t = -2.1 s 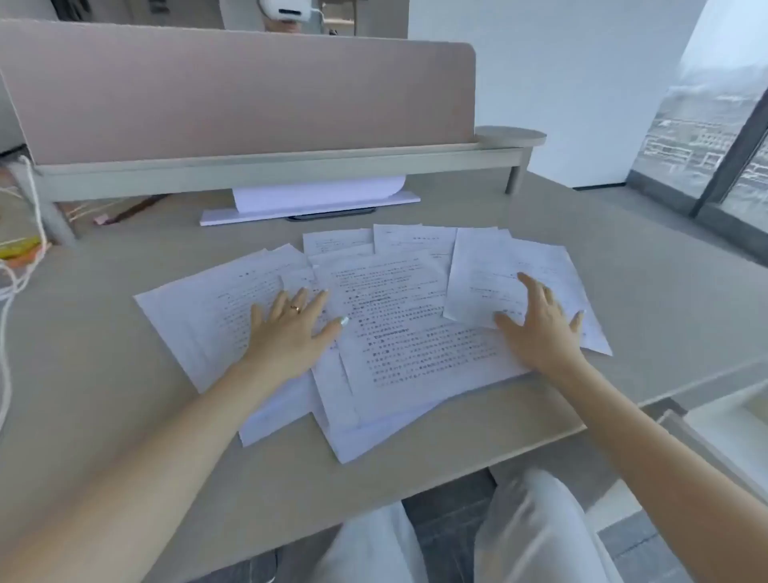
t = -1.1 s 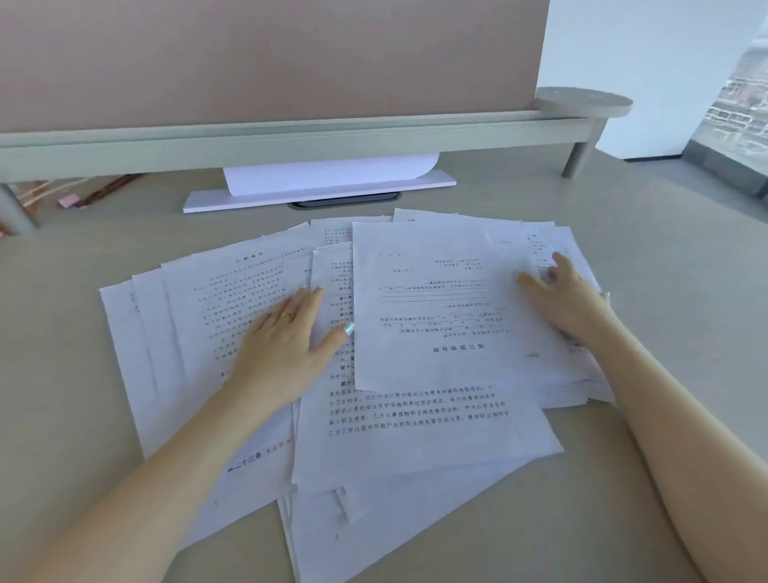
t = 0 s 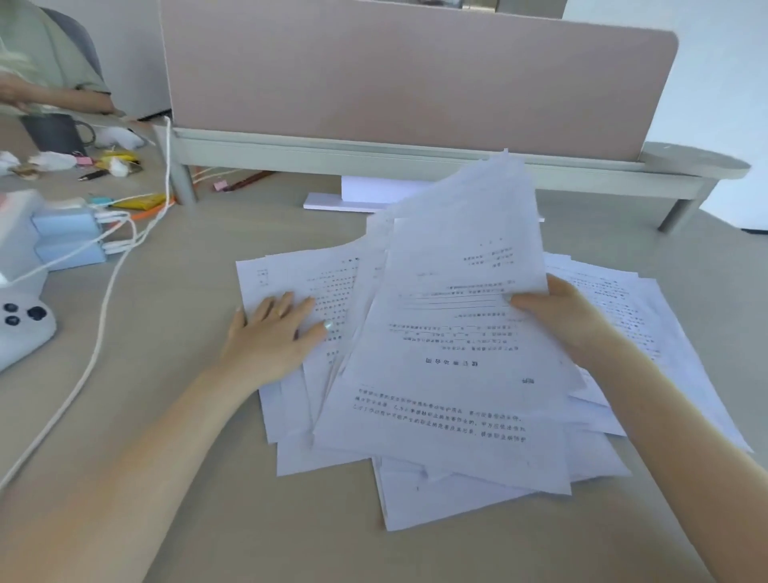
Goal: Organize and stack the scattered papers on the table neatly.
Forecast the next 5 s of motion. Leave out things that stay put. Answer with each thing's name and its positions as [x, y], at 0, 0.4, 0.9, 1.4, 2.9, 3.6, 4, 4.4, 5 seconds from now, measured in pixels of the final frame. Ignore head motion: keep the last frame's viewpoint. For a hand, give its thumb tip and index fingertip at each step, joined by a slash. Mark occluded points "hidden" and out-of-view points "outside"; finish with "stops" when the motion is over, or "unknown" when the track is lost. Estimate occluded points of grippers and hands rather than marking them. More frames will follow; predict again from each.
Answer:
stack of printed white papers: [450, 349] [409, 362] [379, 349] [414, 221] [552, 339] [530, 328] [443, 372] [462, 367] [455, 369]
left hand: [325, 322]/[314, 292] [329, 329]/[315, 287] [311, 288]/[269, 249] [344, 197]/[350, 175] [482, 263]/[485, 281] [492, 292]/[496, 262] [348, 347]/[329, 314] [428, 313]/[409, 289] [362, 289]/[321, 254]
right hand: [508, 302]/[497, 289] [437, 290]/[430, 301] [422, 318]/[411, 305] [469, 225]/[462, 205] [648, 333]/[663, 316] [588, 306]/[599, 285] [540, 328]/[550, 302] [557, 323]/[566, 316] [501, 319]/[516, 307]

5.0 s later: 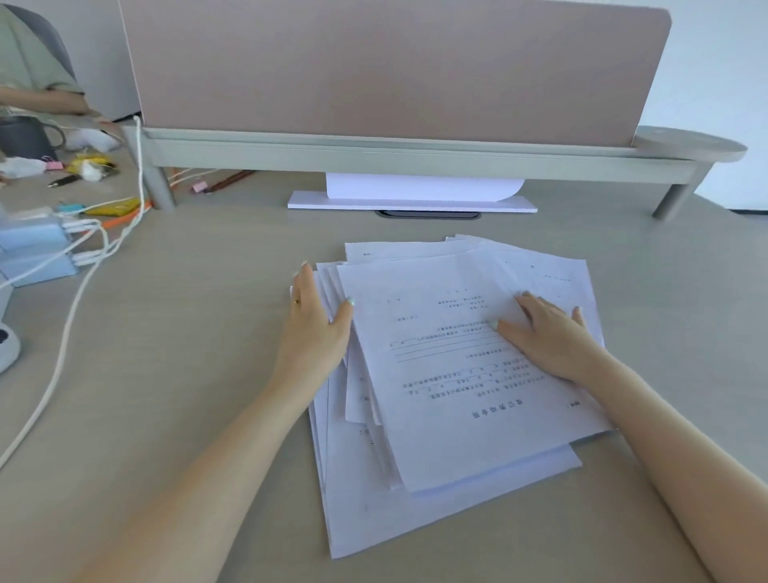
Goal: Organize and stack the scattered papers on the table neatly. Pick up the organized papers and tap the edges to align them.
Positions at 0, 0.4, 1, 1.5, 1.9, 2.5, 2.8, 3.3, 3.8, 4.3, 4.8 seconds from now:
stack of printed white papers: [450, 373] [447, 379] [435, 363] [422, 278] [507, 334] [520, 355] [521, 356] [502, 375] [493, 370] [499, 364] [644, 61]
left hand: [348, 294]/[304, 258] [346, 277]/[355, 287] [335, 308]/[343, 284] [327, 237]/[342, 230] [445, 263]/[426, 256] [478, 258]/[452, 264] [471, 274]/[445, 263] [444, 278]/[442, 276] [440, 275]/[435, 276] [450, 291]/[438, 281] [520, 19]/outside
right hand: [495, 318]/[511, 304] [509, 308]/[531, 291] [517, 306]/[516, 293] [592, 266]/[564, 285] [635, 277]/[625, 286] [634, 303]/[623, 304] [630, 304]/[616, 307] [602, 294]/[591, 304] [590, 283]/[568, 302] [608, 295]/[571, 305] outside

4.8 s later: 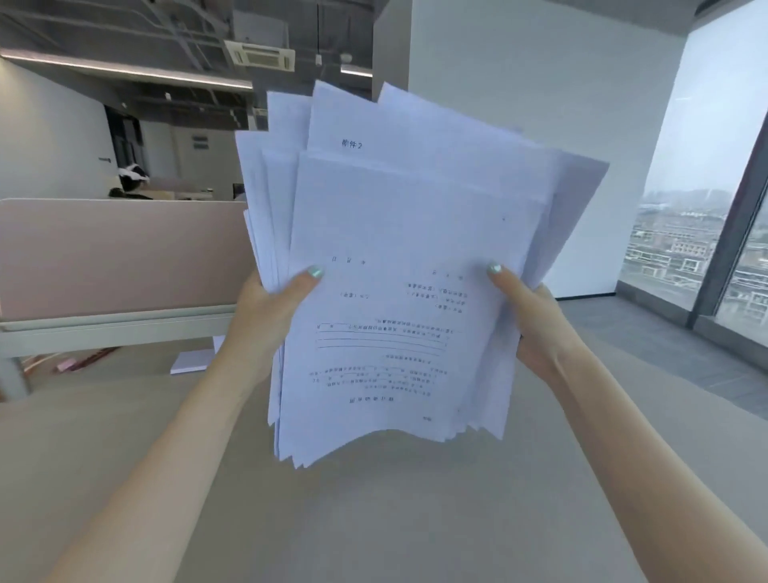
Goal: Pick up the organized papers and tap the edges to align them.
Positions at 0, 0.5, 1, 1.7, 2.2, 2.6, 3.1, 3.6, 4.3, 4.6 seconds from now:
stack of printed white papers: [402, 282] [392, 332] [365, 376] [372, 335] [366, 326] [375, 354] [396, 358] [406, 361] [406, 334] [413, 359]
left hand: [318, 264]/[314, 248] [338, 298]/[343, 308] [314, 381]/[318, 376] [306, 337]/[300, 317] [288, 319]/[296, 298] [294, 340]/[313, 330] [331, 313]/[341, 323] [345, 352]/[362, 356] [352, 324]/[356, 333] [366, 353]/[374, 359]
right hand: [484, 263]/[472, 252] [447, 301]/[449, 304] [445, 354]/[431, 385] [448, 331]/[440, 335] [453, 312]/[445, 323] [460, 310]/[440, 312] [468, 302]/[457, 316] [450, 350]/[435, 356] [467, 305]/[452, 315] [459, 334]/[445, 338]

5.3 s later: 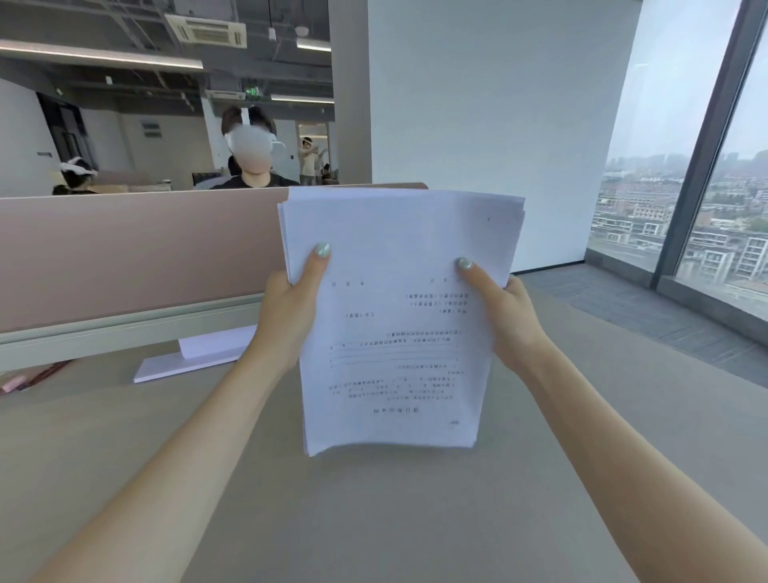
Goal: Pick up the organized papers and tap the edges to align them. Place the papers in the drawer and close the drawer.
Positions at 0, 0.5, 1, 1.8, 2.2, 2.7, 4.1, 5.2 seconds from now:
stack of printed white papers: [396, 319] [403, 346] [400, 354] [409, 361] [410, 293] [420, 319] outside outside
left hand: [328, 245]/[346, 258] [346, 296]/[365, 301] [351, 299]/[366, 306] [367, 321]/[374, 327] [362, 274]/[364, 292] [365, 303]/[371, 305] outside outside
right hand: [457, 261]/[447, 263] [504, 228]/[545, 182] [360, 247]/[375, 185] [489, 212]/[500, 204] [475, 208]/[466, 228] [480, 296]/[460, 300] outside outside

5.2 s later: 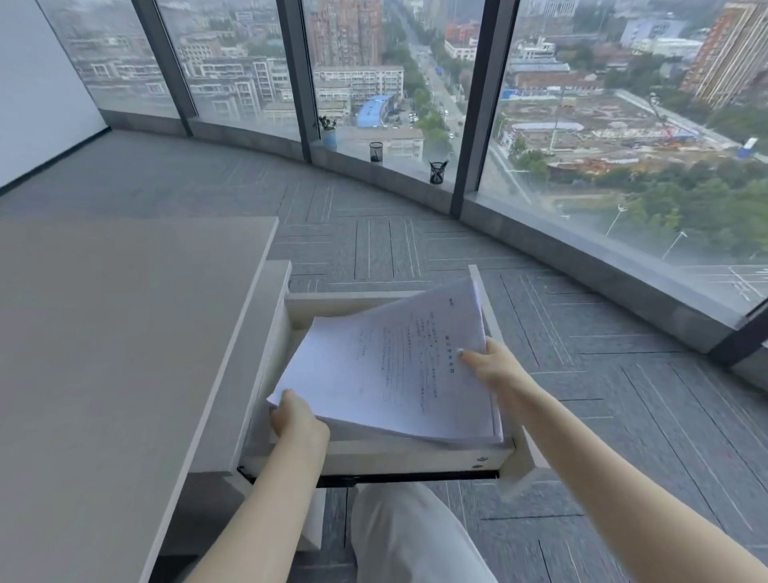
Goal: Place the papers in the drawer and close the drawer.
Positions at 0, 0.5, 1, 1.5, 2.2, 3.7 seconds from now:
stack of printed white papers: [390, 367] [365, 377] stops
light grey desk drawer: [390, 391] [390, 391] [390, 391] [390, 391] [378, 394] [302, 393]
left hand: [293, 393]/[294, 391] [282, 388]/[278, 437] [306, 406]/[307, 394] [300, 372]/[285, 377] [201, 478]/[205, 430] [183, 469]/[175, 431]
right hand: [460, 350]/[454, 347] [443, 363]/[437, 359] [430, 362]/[453, 354] [425, 378]/[435, 333] [532, 464]/[508, 411] [315, 475]/[315, 424]

